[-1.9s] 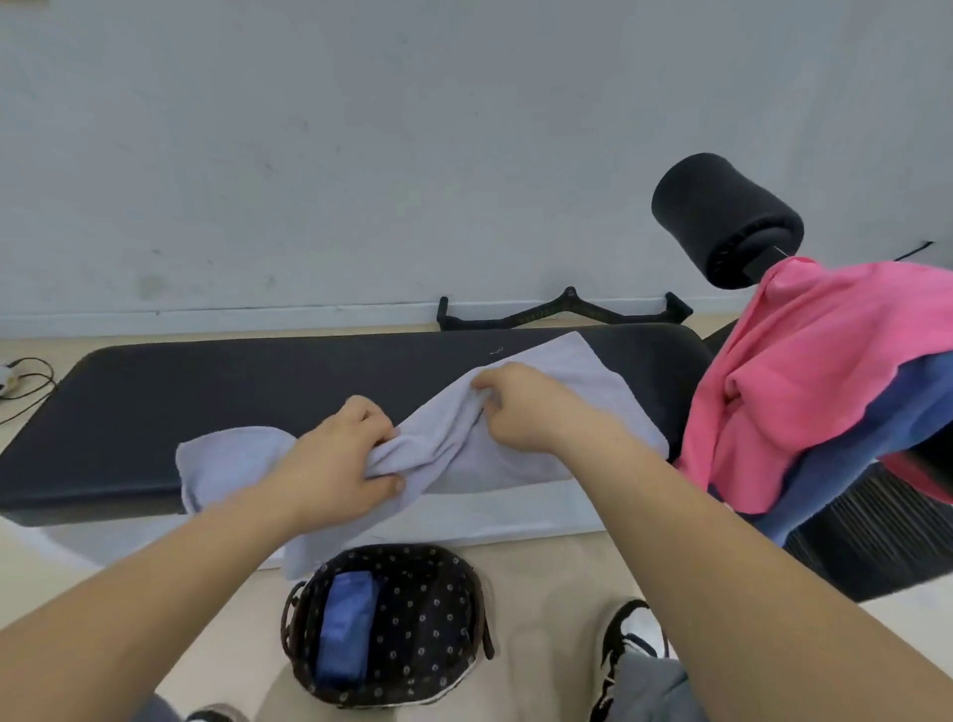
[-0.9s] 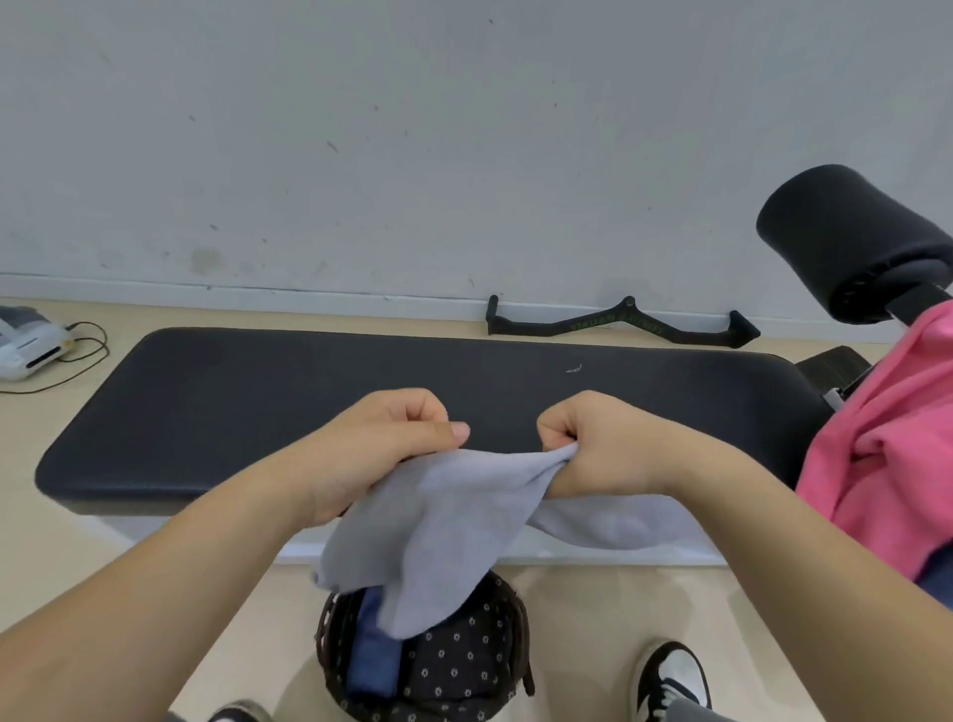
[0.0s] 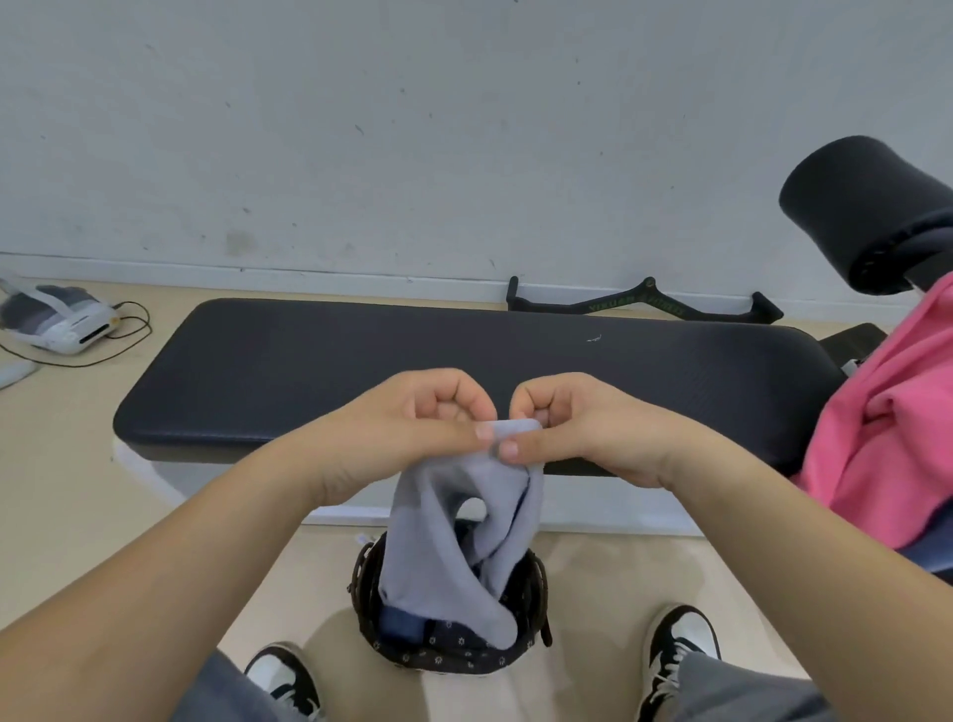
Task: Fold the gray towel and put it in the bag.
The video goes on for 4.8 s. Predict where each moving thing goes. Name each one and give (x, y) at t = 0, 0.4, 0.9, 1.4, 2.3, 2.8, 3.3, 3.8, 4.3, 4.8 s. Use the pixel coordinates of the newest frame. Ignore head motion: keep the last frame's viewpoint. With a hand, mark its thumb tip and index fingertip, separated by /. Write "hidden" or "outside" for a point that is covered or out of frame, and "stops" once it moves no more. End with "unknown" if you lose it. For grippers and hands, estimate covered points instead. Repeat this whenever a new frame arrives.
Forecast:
light gray towel: (459, 536) (489, 520) (472, 493) (504, 455) (526, 404) (548, 396) (538, 388) (521, 394) (517, 395) (486, 374)
left hand: (491, 438)/(487, 431) (475, 443)/(517, 388) (460, 409)/(436, 407) (333, 390)/(355, 390) (393, 308)/(379, 326) (357, 336)/(355, 333) (322, 309)/(309, 284) (294, 458)/(261, 446) (496, 393)/(495, 375) (681, 368)/(695, 348)
right hand: (499, 456)/(525, 443) (512, 480)/(505, 444) (571, 452)/(577, 465) (693, 378)/(666, 374) (643, 312)/(661, 318) (411, 358)/(435, 318) (387, 378)/(432, 315) (383, 373)/(430, 316) (566, 340)/(567, 338) (713, 370)/(722, 399)

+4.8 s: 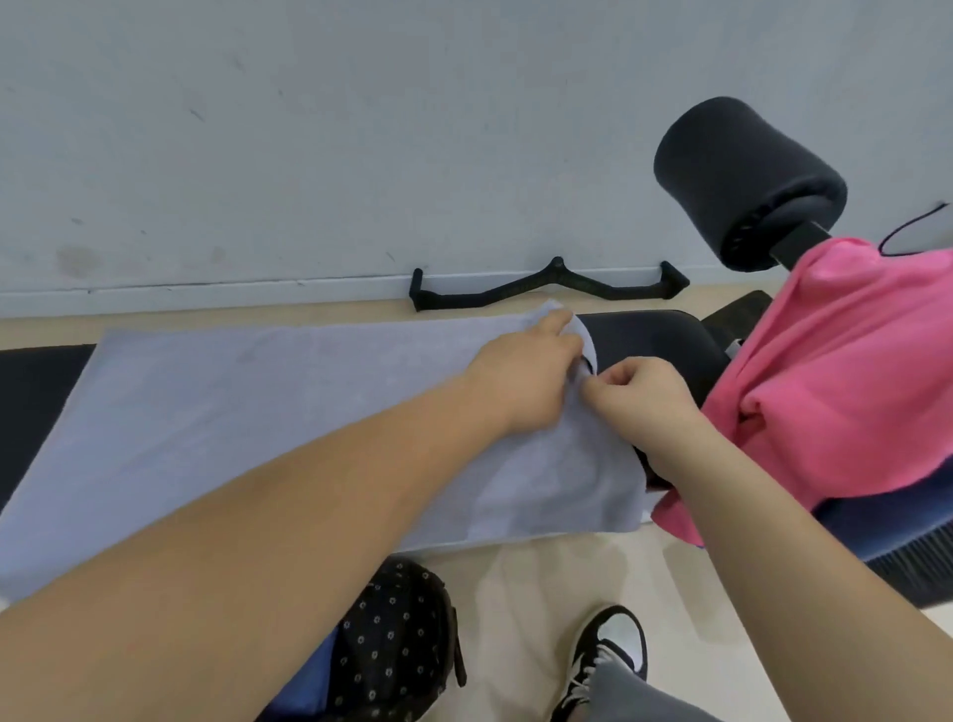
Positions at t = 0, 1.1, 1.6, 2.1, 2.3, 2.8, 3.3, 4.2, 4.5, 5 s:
light gray towel: (320, 417) (361, 393) (344, 428) (308, 417) (245, 428) (256, 448) (294, 446) (392, 456) (396, 438) (379, 449)
left hand: (551, 378)/(568, 352) (592, 334)/(606, 301) (566, 320)/(590, 325) (274, 338)/(275, 317) (148, 351)/(145, 293) (166, 421)/(173, 377) (248, 419)/(255, 379) (284, 472)/(249, 473) (271, 469)/(240, 473) (257, 489)/(220, 498)
right hand: (584, 378)/(597, 410) (656, 424)/(688, 443) (572, 425)/(589, 425) (261, 454)/(286, 454) (115, 467)/(150, 472) (353, 366)/(386, 354) (412, 393)/(416, 388) (378, 347)/(383, 329) (383, 319)/(397, 322) (352, 310)/(361, 327)

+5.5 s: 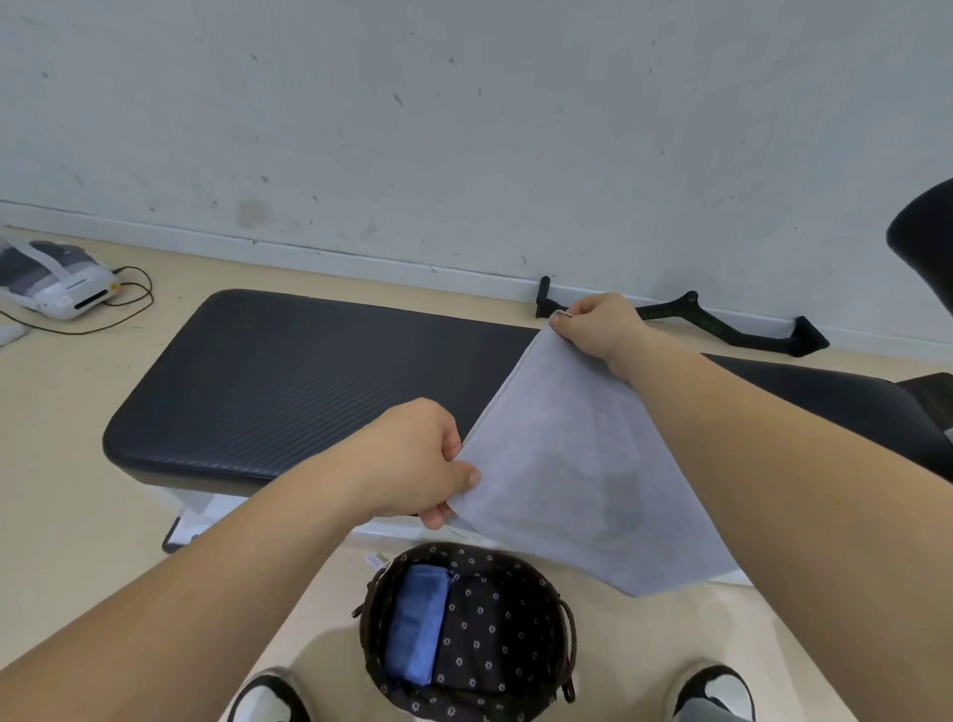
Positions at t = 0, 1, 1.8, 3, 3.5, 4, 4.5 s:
light gray towel: (596, 462) (623, 471) (609, 539) (593, 437) (585, 443) (585, 437) (579, 435)
left hand: (471, 468)/(450, 468) (464, 453)/(482, 447) (464, 400)/(446, 409) (488, 467)/(442, 469) (415, 493)/(427, 495) (452, 426)/(463, 426) (466, 340)/(462, 311)
right hand: (552, 315)/(561, 330) (634, 309)/(631, 311) (767, 425)/(785, 407) (496, 463)/(492, 425) (483, 471)/(487, 432) (499, 422)/(494, 400) (480, 380)/(493, 338)

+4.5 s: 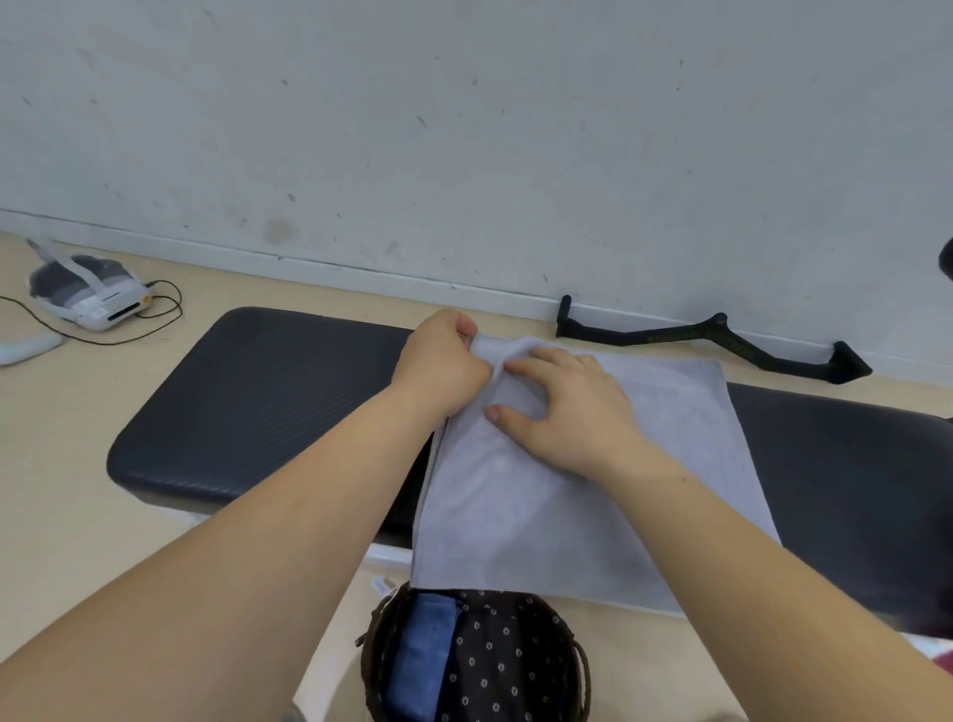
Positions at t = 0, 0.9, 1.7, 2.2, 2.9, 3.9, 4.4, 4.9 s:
light gray towel: (596, 469) (607, 473) (604, 492) (608, 473) (639, 513) (580, 479) (575, 470) (568, 471)
left hand: (478, 363)/(474, 333) (518, 518)/(497, 515) (530, 604)/(531, 583) (479, 558)/(505, 553) (417, 499)/(421, 519) (438, 399)/(429, 409) (452, 396)/(438, 384) (468, 431)/(457, 430)
right hand: (491, 407)/(506, 362) (520, 469)/(528, 437) (563, 664)/(592, 556) (597, 564)/(597, 564) (869, 650)/(893, 672) (717, 425)/(714, 452) (719, 418)/(727, 424) (587, 500)/(589, 426)

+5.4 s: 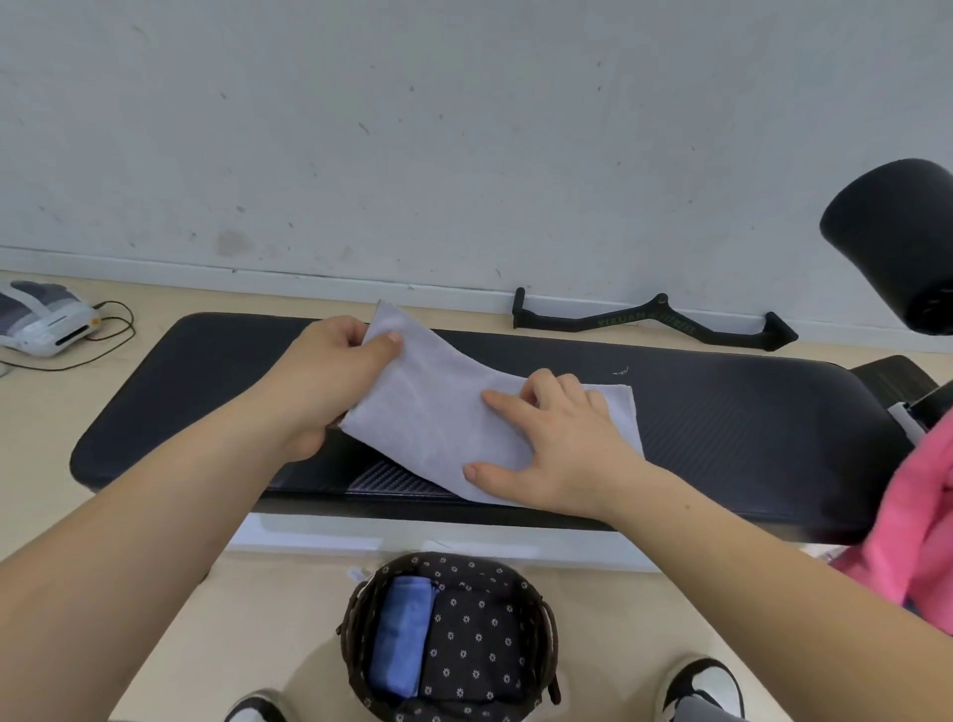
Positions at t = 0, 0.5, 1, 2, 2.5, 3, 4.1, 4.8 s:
light gray towel: (479, 420) (544, 456) (547, 442) (552, 447) (544, 446) (489, 437) (526, 452) (482, 634)
left hand: (396, 332)/(395, 355) (547, 374)/(545, 371) (604, 434)/(604, 404) (567, 457)/(557, 426) (530, 421)/(497, 428) (499, 383)/(473, 379) (565, 452)/(525, 436) (488, 642)/(507, 605)
right hand: (476, 464)/(486, 394) (600, 400)/(600, 424) (602, 390)/(608, 427) (567, 419)/(559, 382) (557, 466)/(563, 400) (482, 463)/(500, 398) (562, 397)/(556, 409) (487, 600)/(485, 612)

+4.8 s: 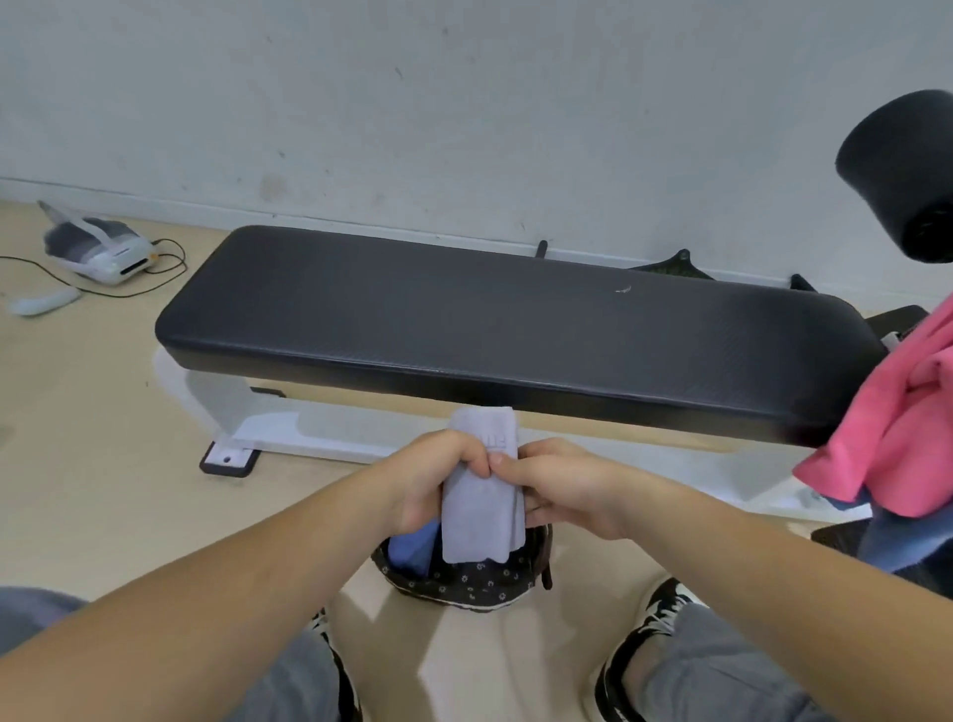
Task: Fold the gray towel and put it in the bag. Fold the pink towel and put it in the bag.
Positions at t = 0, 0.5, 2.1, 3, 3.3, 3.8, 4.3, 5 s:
light gray towel: (482, 488) (457, 508) (463, 526) stops
pink towel: (893, 417) (893, 417) (893, 417) outside outside (697, 238) (546, 351) (527, 353)
left hand: (485, 481)/(505, 467) (443, 504)/(448, 495) (539, 431)/(552, 423) outside outside (915, 87)/(824, 130) (496, 252)/(512, 255) (432, 242)/(433, 255)
right hand: (488, 456)/(486, 473) (463, 515)/(464, 506) (565, 431)/(554, 441) outside outside (818, 184)/(825, 128) (610, 291)/(591, 282) (631, 307)/(650, 314)

